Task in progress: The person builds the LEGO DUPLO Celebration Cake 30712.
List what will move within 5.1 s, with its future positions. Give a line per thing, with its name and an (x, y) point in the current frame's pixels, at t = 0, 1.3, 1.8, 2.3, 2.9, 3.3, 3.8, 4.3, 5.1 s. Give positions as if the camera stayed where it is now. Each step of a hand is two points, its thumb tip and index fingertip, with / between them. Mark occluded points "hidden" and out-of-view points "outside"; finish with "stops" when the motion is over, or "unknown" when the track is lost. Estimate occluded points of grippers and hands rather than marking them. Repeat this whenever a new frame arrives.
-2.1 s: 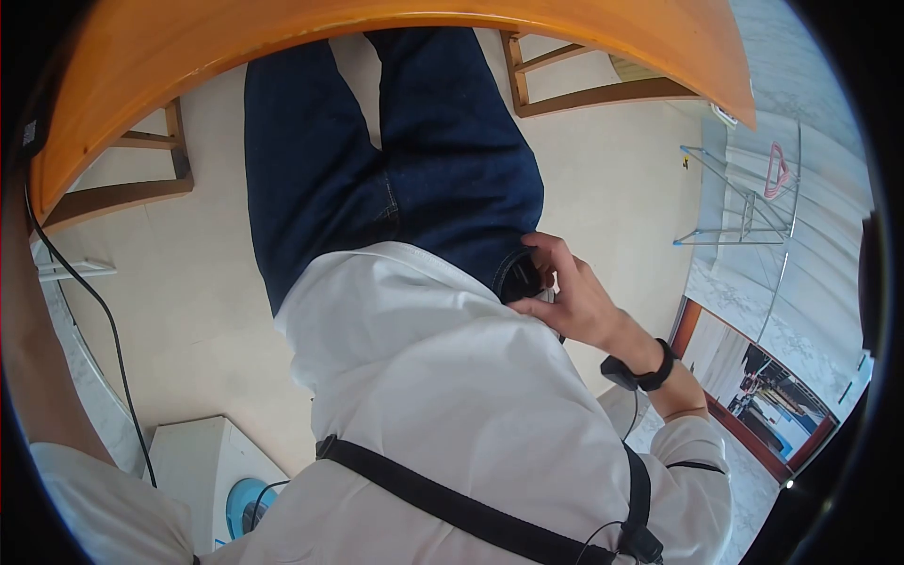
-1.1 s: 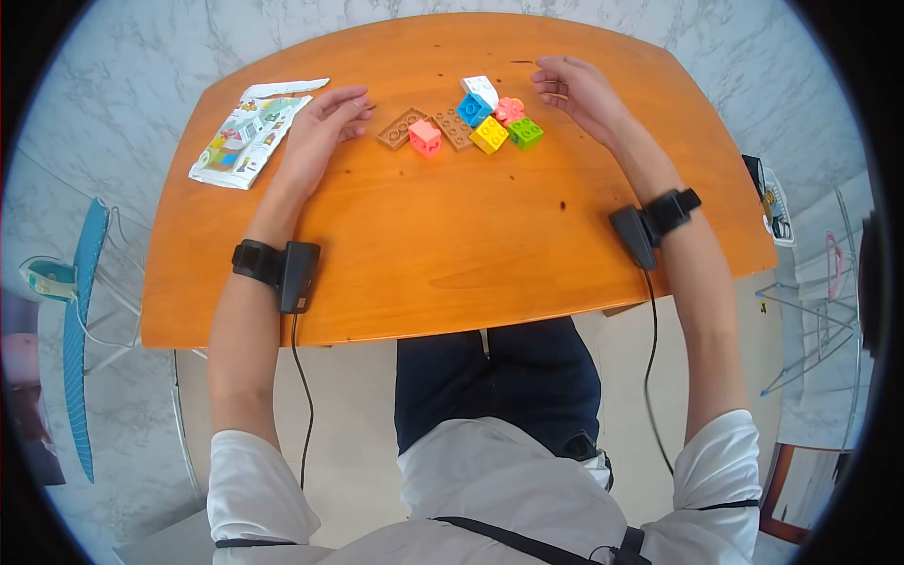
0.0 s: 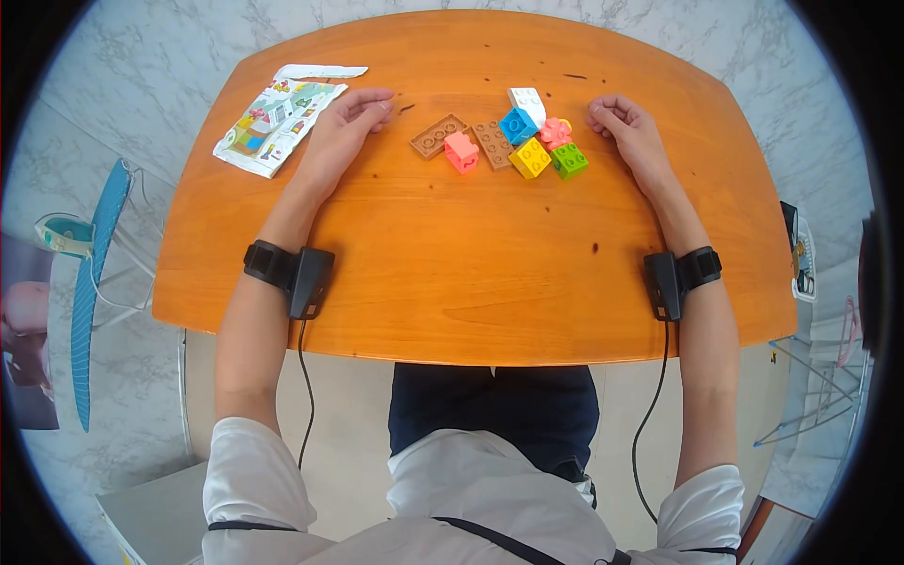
brown 2x4 DUPLO plate: (435, 136) (435, 136) (435, 136) (435, 136) (435, 136) (435, 136) (435, 136) (435, 136) (409, 95)

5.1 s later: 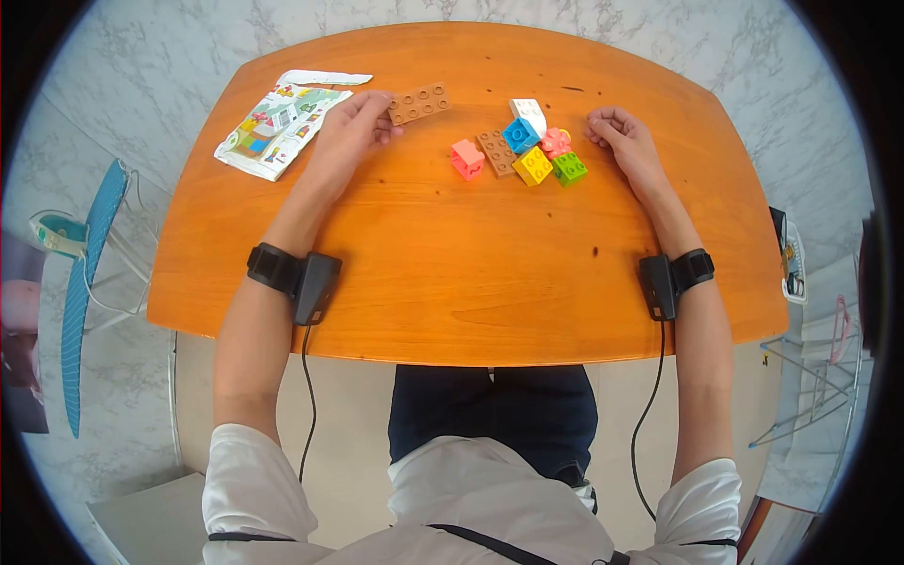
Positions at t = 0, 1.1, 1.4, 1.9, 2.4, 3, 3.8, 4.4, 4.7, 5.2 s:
brown 2x4 DUPLO plate: (420, 103) (487, 220) (493, 210) (493, 210) (493, 210) (505, 207) (504, 214) stops
blue number 1 brick: (520, 136) (520, 136) (520, 136) (517, 135) (518, 164) (483, 203) stops
left hand: (387, 92)/(399, 101) (451, 232)/(457, 205) (470, 196)/(455, 194) (448, 171)/(439, 170) (456, 216)/(458, 198) (460, 211)/(460, 201) stops
right hand: (591, 115)/(587, 116) (592, 116)/(586, 116) (590, 111)/(584, 112) (539, 136)/(531, 119) (529, 167)/(515, 149) (492, 219)/(490, 199) (504, 225)/(498, 209) (515, 210)/(501, 205) (509, 207)/(497, 203) (513, 225)/(502, 209)

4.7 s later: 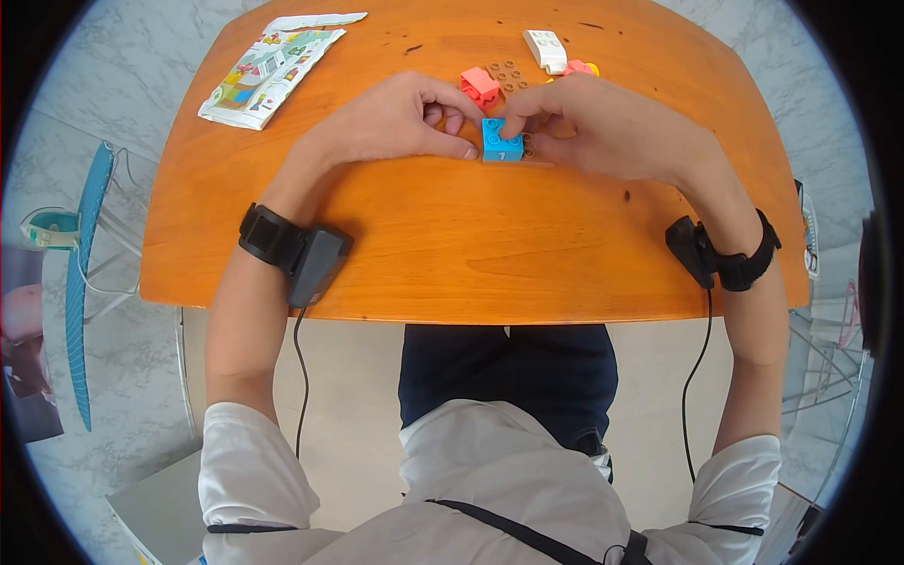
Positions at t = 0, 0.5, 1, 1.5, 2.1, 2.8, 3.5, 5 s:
brown 2x4 DUPLO plate: (528, 148) (533, 148) (537, 148) (517, 148) (514, 149) (511, 156) stops
coral number 2 brick: (480, 86) (480, 86) (480, 86) (480, 86) (518, 71) (529, 136) stops
right hand: (532, 139)/(517, 134) (537, 159)/(524, 142) (539, 158)/(520, 144) (524, 85)/(513, 64) (529, 87)/(527, 67) (553, 157)/(544, 130) (566, 145)/(541, 128) (608, 165)/(539, 125)

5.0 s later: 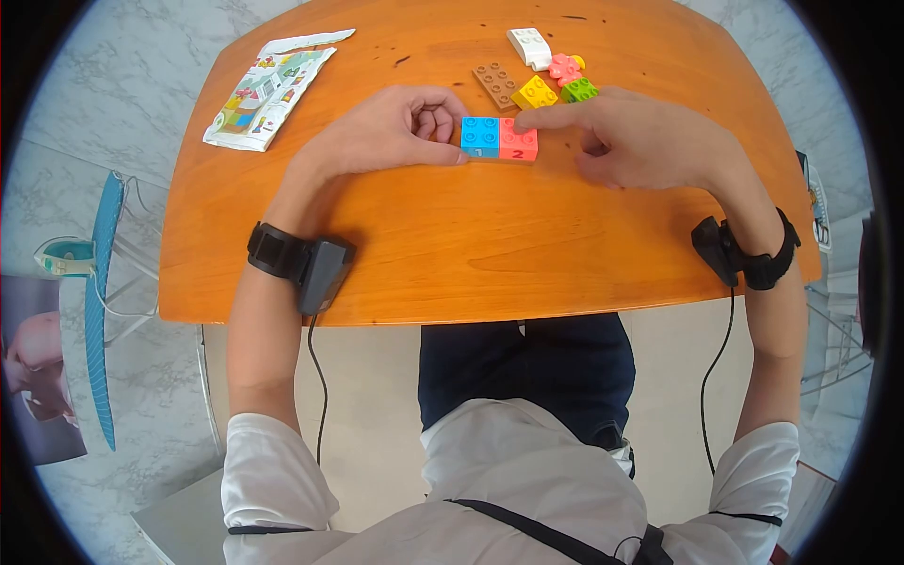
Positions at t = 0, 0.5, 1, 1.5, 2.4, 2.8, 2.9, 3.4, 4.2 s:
green number 3 brick: (579, 90) (579, 90) (579, 90) (576, 96) (471, 114) (474, 123) stops
right hand: (599, 154)/(528, 122) (591, 164)/(523, 127) (570, 72)/(581, 64) (586, 87)/(593, 77) (495, 116)/(489, 102) (527, 111)/(494, 107) (536, 114)/(501, 110) (544, 119)/(506, 111) (556, 98)/(518, 79)

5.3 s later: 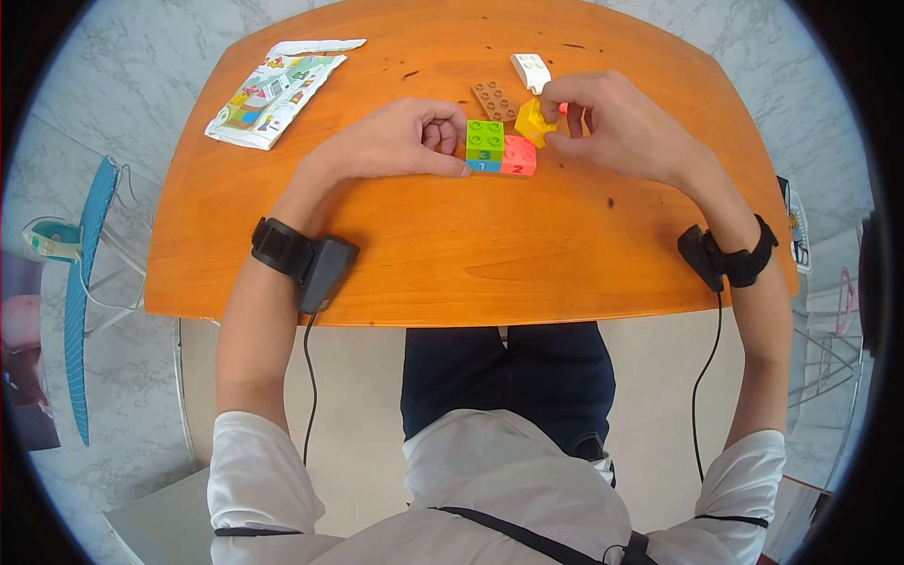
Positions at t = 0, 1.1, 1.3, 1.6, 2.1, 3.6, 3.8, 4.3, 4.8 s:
brown 2x4 DUPLO plate: (494, 102) (494, 102) (494, 102) (494, 102) (494, 102) (497, 127) (502, 128) (507, 129) (487, 141)
yellow number 4 brick: (535, 121) (523, 142) (522, 141) (522, 142) (522, 143) (523, 158) stops
right hand: (553, 136)/(573, 118) (580, 156)/(534, 122) (585, 154)/(535, 122) (584, 156)/(531, 122) (589, 173)/(543, 139) (572, 177)/(541, 153) (570, 169)/(546, 146) (523, 103)/(515, 86) (454, 107)/(473, 125)

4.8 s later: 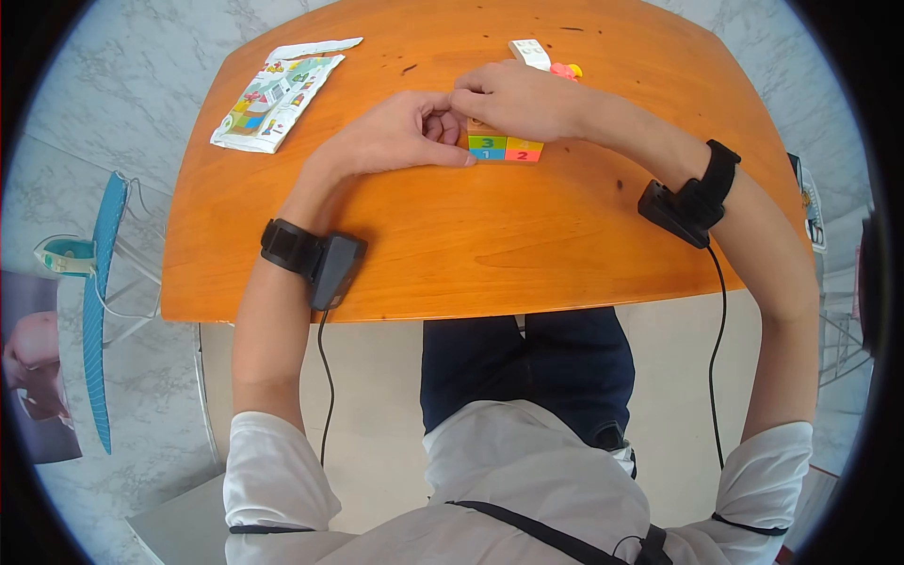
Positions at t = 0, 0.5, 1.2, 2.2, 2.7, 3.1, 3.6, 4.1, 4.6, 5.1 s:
brown 2x4 DUPLO plate: (506, 161) (505, 162) (504, 161) (504, 161) (504, 160) (501, 162) (497, 165) (491, 150) stops
brown 2x4 DUPLO plate: (487, 129) (506, 119) (505, 115) (563, 110) (563, 127) stops
blue number 1 brick: (489, 155) (488, 154) (487, 154) (487, 154) (488, 154) (470, 149) (470, 151) (463, 86) (487, 107) (478, 109)
coral number 2 brick: (523, 157) (522, 156) (521, 155) (522, 155) (521, 156) (519, 157) (516, 160) (515, 111) stops
green number 3 brick: (487, 143) (488, 143) (487, 141) (486, 128) (488, 127) (476, 126) (477, 126) (482, 59) (491, 85) (469, 86)
yellow number 4 brick: (524, 145) (525, 143) (524, 144) (524, 129) (522, 129) (509, 125) (507, 122) (524, 66) (518, 86) (470, 68)
right hand: (452, 97)/(473, 114) (464, 93)/(483, 93) (514, 124)/(505, 94) (573, 109)/(575, 92) (533, 124)/(537, 100) (487, 148)/(491, 109) (485, 151)/(495, 127) (486, 101)/(480, 69) (502, 109)/(491, 71) (472, 86)/(460, 67)

